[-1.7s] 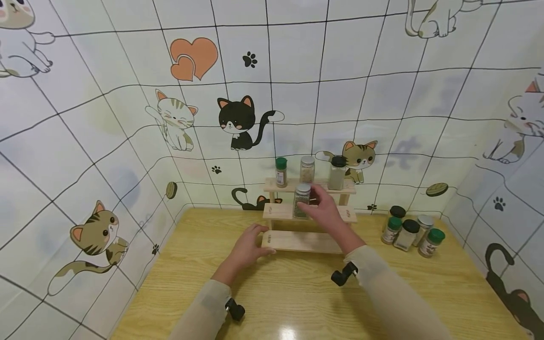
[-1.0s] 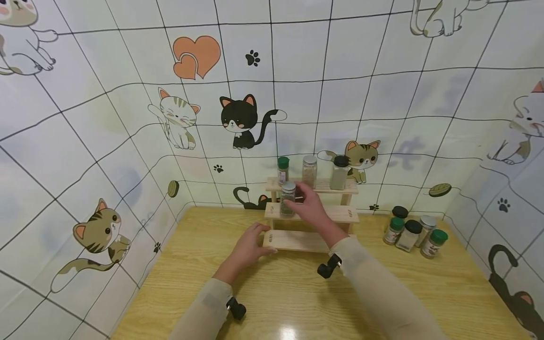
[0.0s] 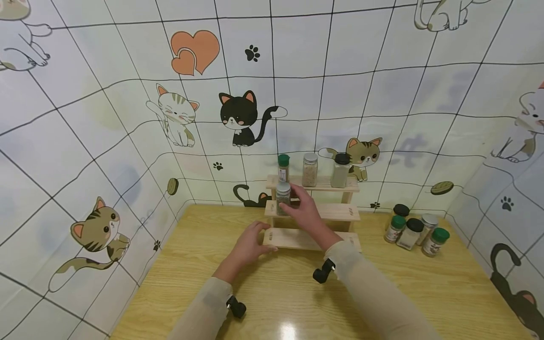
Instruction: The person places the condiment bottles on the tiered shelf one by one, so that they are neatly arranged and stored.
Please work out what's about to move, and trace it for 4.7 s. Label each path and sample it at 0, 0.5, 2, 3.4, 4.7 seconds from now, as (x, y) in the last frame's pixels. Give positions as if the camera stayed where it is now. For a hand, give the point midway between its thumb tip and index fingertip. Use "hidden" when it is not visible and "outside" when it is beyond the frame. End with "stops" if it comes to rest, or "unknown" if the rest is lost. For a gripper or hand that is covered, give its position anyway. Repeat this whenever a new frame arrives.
small green-capped spice bottle: (435, 242) (435, 242) hidden (436, 242) (411, 220)
right hand: (286, 194) (303, 200) (427, 233) (444, 238) (415, 217)

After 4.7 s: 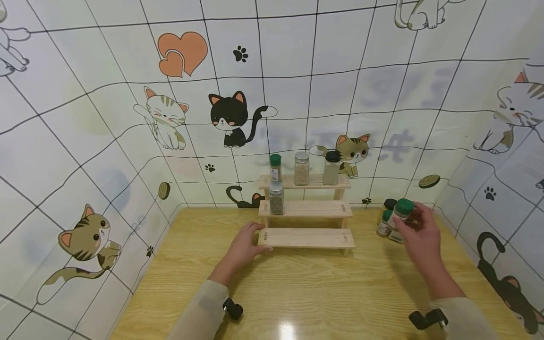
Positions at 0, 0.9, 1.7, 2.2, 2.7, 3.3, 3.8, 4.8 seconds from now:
small green-capped spice bottle: (400, 213) (349, 195) (313, 195) (303, 198) stops
right hand: (405, 210) (352, 192) (315, 191) (304, 193) (303, 194) (318, 198) (343, 206) (405, 216)

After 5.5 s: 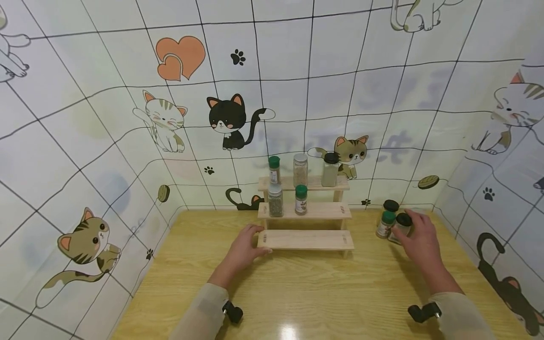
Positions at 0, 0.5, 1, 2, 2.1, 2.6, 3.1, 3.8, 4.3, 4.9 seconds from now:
black-lidded jar of white seasoning: (400, 227) (402, 232) (402, 234) (391, 223) (388, 221) (367, 207) (342, 199) (331, 199) stops
right hand: (404, 220) (403, 228) (402, 229) (392, 216) (389, 214) (366, 202) (342, 192) (330, 193) (331, 193) (366, 201)

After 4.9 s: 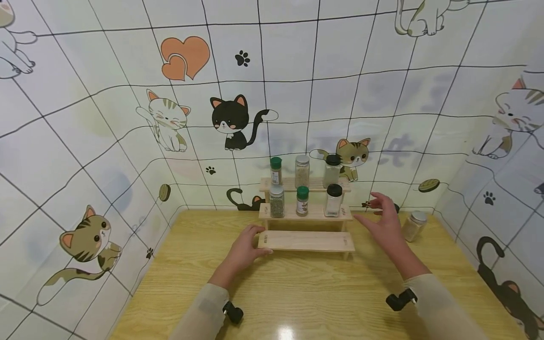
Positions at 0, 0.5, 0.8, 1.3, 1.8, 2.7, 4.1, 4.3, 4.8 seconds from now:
small green-capped spice bottle: (387, 224) (387, 224) (387, 224) (387, 226) (384, 228) (365, 227) (288, 228) (282, 230) (277, 231)
right hand: (367, 203) (391, 214) (391, 218) (389, 222) (387, 222) (367, 222) (287, 224) (282, 224) (276, 226)

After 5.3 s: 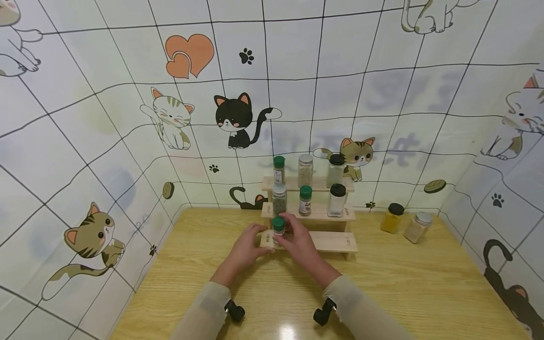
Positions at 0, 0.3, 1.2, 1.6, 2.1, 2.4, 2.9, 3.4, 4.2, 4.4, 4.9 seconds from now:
silver-lidded jar of beige powder: (418, 228) (418, 228) (418, 228) (418, 228) (418, 228) (418, 228) (418, 228) (419, 228) (412, 234) (406, 236) (382, 231)
right hand: (279, 226) (283, 226) (317, 239) (345, 237) (381, 231) (398, 230) (426, 224) (431, 219) (416, 227) (408, 229) (382, 227)

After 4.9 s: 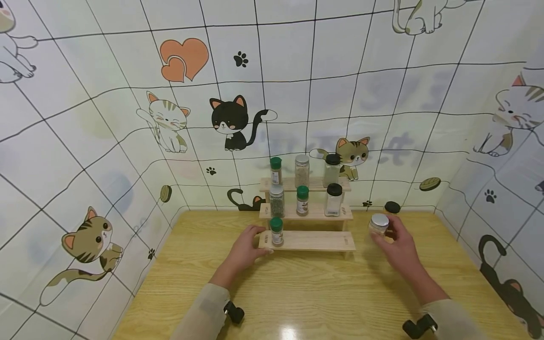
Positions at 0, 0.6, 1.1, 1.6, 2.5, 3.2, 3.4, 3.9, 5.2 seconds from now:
silver-lidded jar of beige powder: (377, 230) (347, 228) (326, 228) (312, 228) (304, 230) stops
right hand: (378, 225) (348, 224) (327, 221) (313, 222) (305, 224) (320, 226) (330, 228) (363, 225) (395, 210)

